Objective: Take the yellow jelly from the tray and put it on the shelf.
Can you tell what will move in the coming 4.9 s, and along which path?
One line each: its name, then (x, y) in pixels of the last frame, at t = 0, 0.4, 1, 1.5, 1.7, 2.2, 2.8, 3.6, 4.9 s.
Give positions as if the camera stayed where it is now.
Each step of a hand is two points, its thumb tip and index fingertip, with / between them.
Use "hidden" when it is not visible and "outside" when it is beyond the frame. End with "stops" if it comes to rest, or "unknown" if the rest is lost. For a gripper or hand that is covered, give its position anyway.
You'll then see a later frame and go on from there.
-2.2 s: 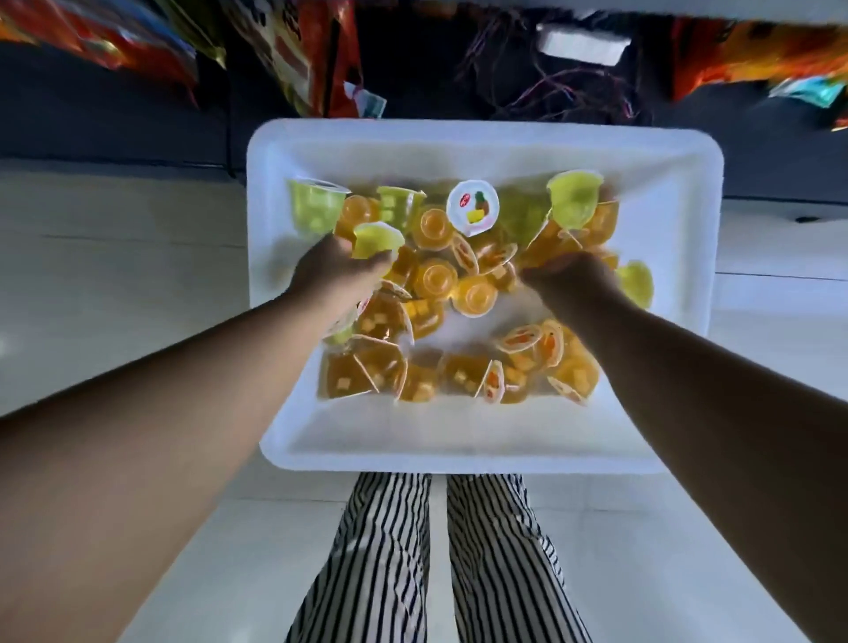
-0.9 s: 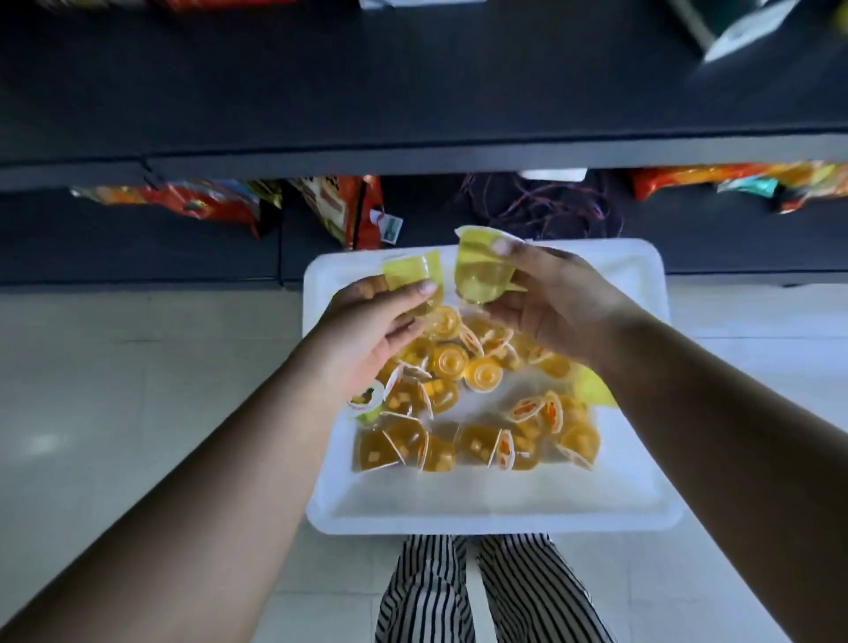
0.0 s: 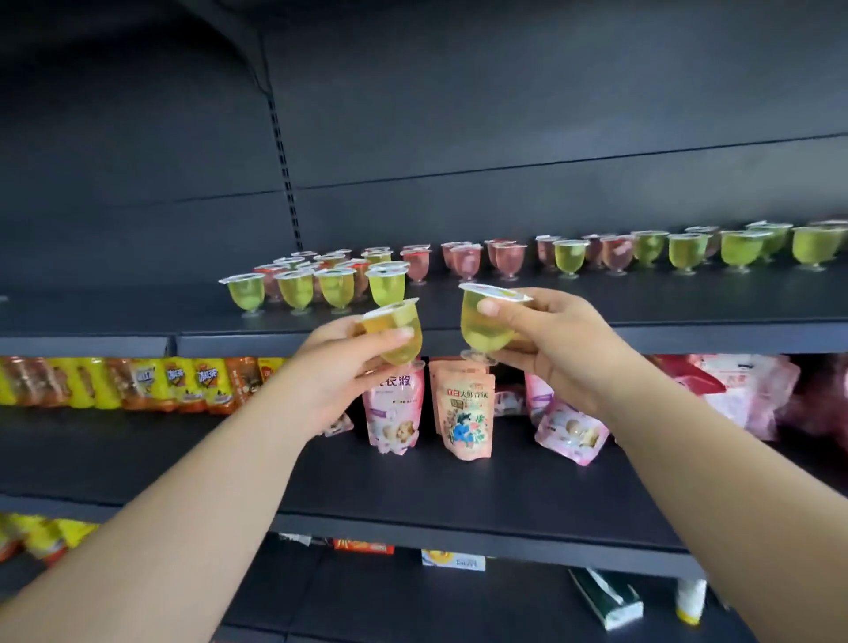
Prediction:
yellow jelly cup: (394, 331) (447, 286) (451, 272) (421, 265) (417, 266) (420, 265) (425, 274) (435, 269) (459, 262)
yellow jelly cup: (488, 321) (521, 286) (517, 268) (488, 265) (487, 266) (487, 266) (492, 265) (491, 266) (513, 266)
left hand: (411, 335)/(412, 317) (469, 287)/(449, 274) (470, 271)/(444, 275) (434, 268)/(417, 280) (430, 269)/(412, 279) (433, 267)/(413, 277) (438, 277)/(401, 287) (450, 270)/(417, 283) (469, 268)/(435, 274)
right hand: (476, 304)/(475, 304) (499, 273)/(512, 273) (500, 266)/(508, 266) (479, 260)/(480, 264) (478, 260)/(481, 264) (480, 269)/(481, 268) (478, 269)/(488, 263) (482, 272)/(489, 266) (496, 265)/(523, 260)

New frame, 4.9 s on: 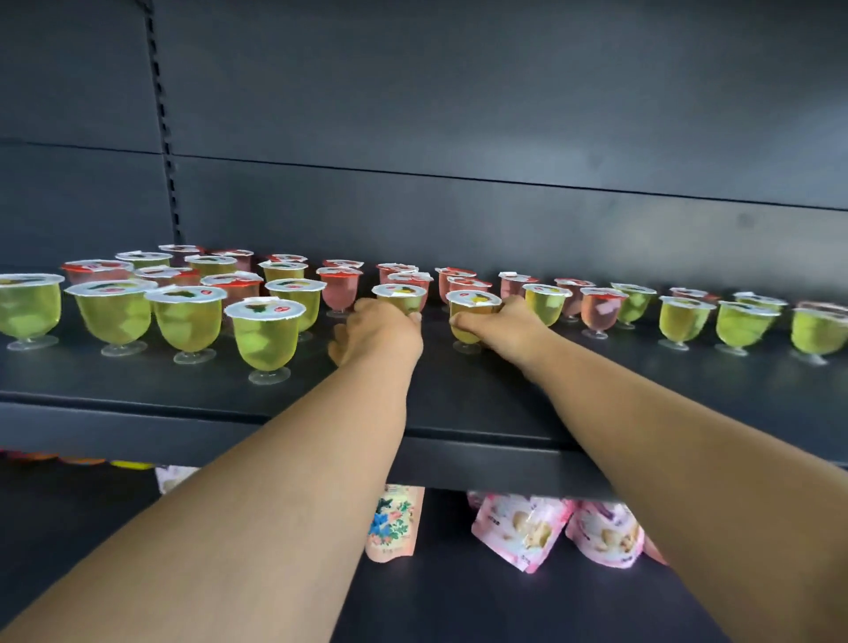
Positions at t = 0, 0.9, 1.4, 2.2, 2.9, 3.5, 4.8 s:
yellow jelly cup: hidden outside outside outside outside outside (801, 464)
left hand: (411, 312)/(362, 312) outside outside outside outside outside outside/(782, 414)
right hand: (449, 314)/(485, 308) outside outside outside outside outside outside

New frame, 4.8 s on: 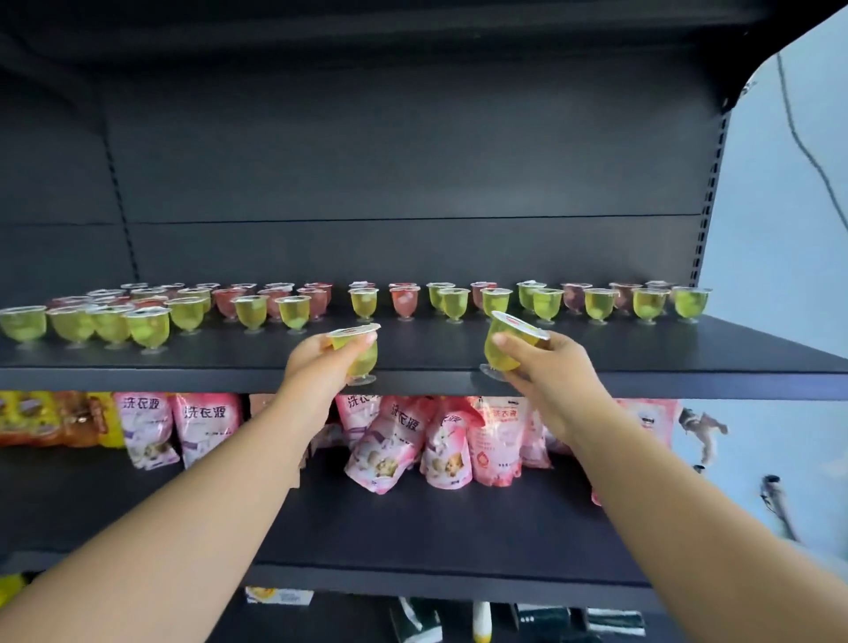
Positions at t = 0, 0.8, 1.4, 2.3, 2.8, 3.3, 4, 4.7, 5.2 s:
yellow jelly cup: (355, 353) (360, 309) stops
yellow jelly cup: (511, 342) (409, 308) stops
left hand: (375, 330)/(361, 333) (373, 307)/(356, 300) (360, 317)/(334, 306) outside outside outside outside outside outside
right hand: (493, 335)/(503, 334) (393, 311)/(405, 307) (409, 322)/(432, 296) outside outside outside outside outside outside

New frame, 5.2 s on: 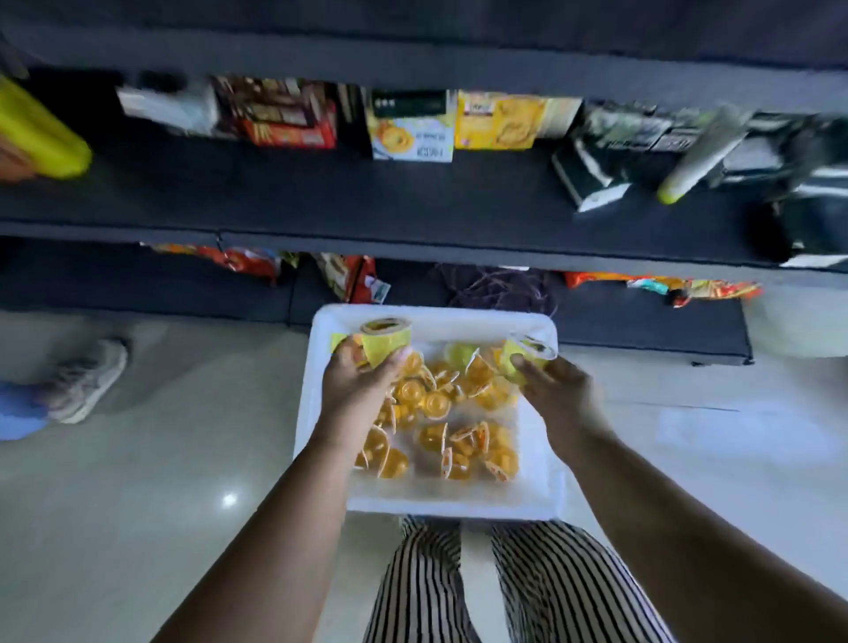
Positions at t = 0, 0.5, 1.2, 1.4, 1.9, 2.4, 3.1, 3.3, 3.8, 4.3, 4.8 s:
yellow jelly cup: (383, 341) outside hidden hidden hidden hidden hidden hidden hidden hidden hidden
yellow jelly cup: (523, 358) outside hidden hidden hidden hidden hidden hidden hidden hidden hidden
left hand: (416, 343)/(392, 336) outside unknown
right hand: (507, 353)/(510, 353) outside unknown

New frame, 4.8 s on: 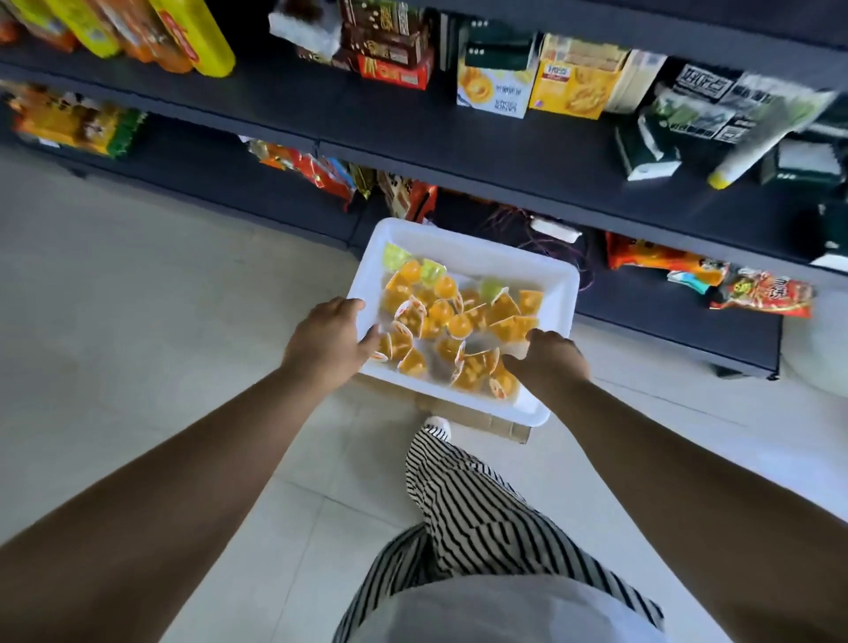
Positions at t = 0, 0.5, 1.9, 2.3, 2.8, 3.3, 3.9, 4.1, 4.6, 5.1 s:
yellow jelly cup: (395, 257) (395, 257) (398, 183) outside hidden hidden hidden hidden hidden hidden
yellow jelly cup: (431, 272) (431, 272) (458, 205) outside hidden hidden hidden hidden hidden hidden
left hand: (374, 321)/(357, 301) (380, 276)/(368, 272) (417, 188)/(406, 193) outside unknown
right hand: (503, 349)/(527, 336) (444, 301)/(463, 307) (444, 212)/(453, 206) outside unknown

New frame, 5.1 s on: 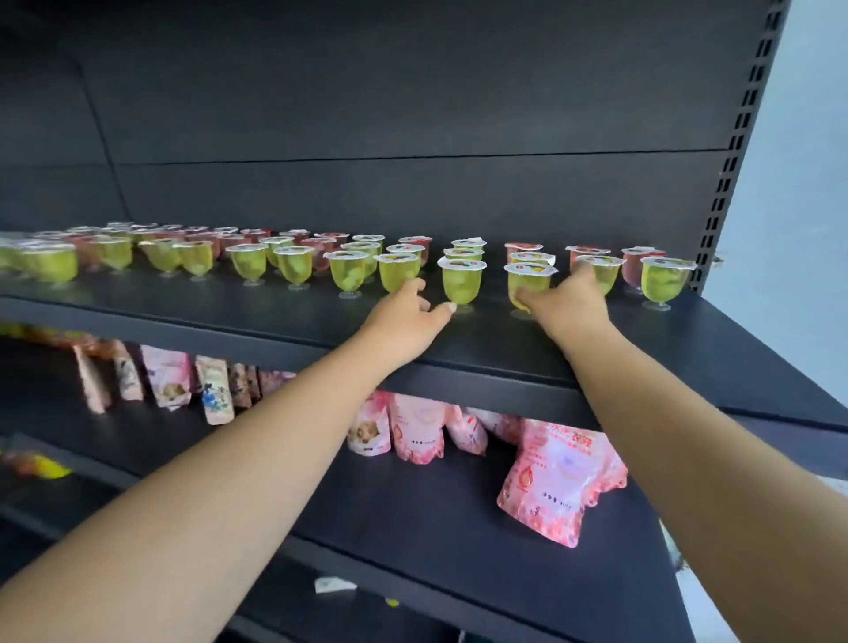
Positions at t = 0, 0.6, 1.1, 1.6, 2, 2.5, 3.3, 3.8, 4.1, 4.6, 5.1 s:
left hand: (452, 299)/(422, 278) outside/(38, 624) outside outside outside outside outside outside outside outside outside
right hand: (515, 286)/(564, 265) (208, 612)/(234, 559) outside outside outside outside outside outside outside outside outside/(28, 632)

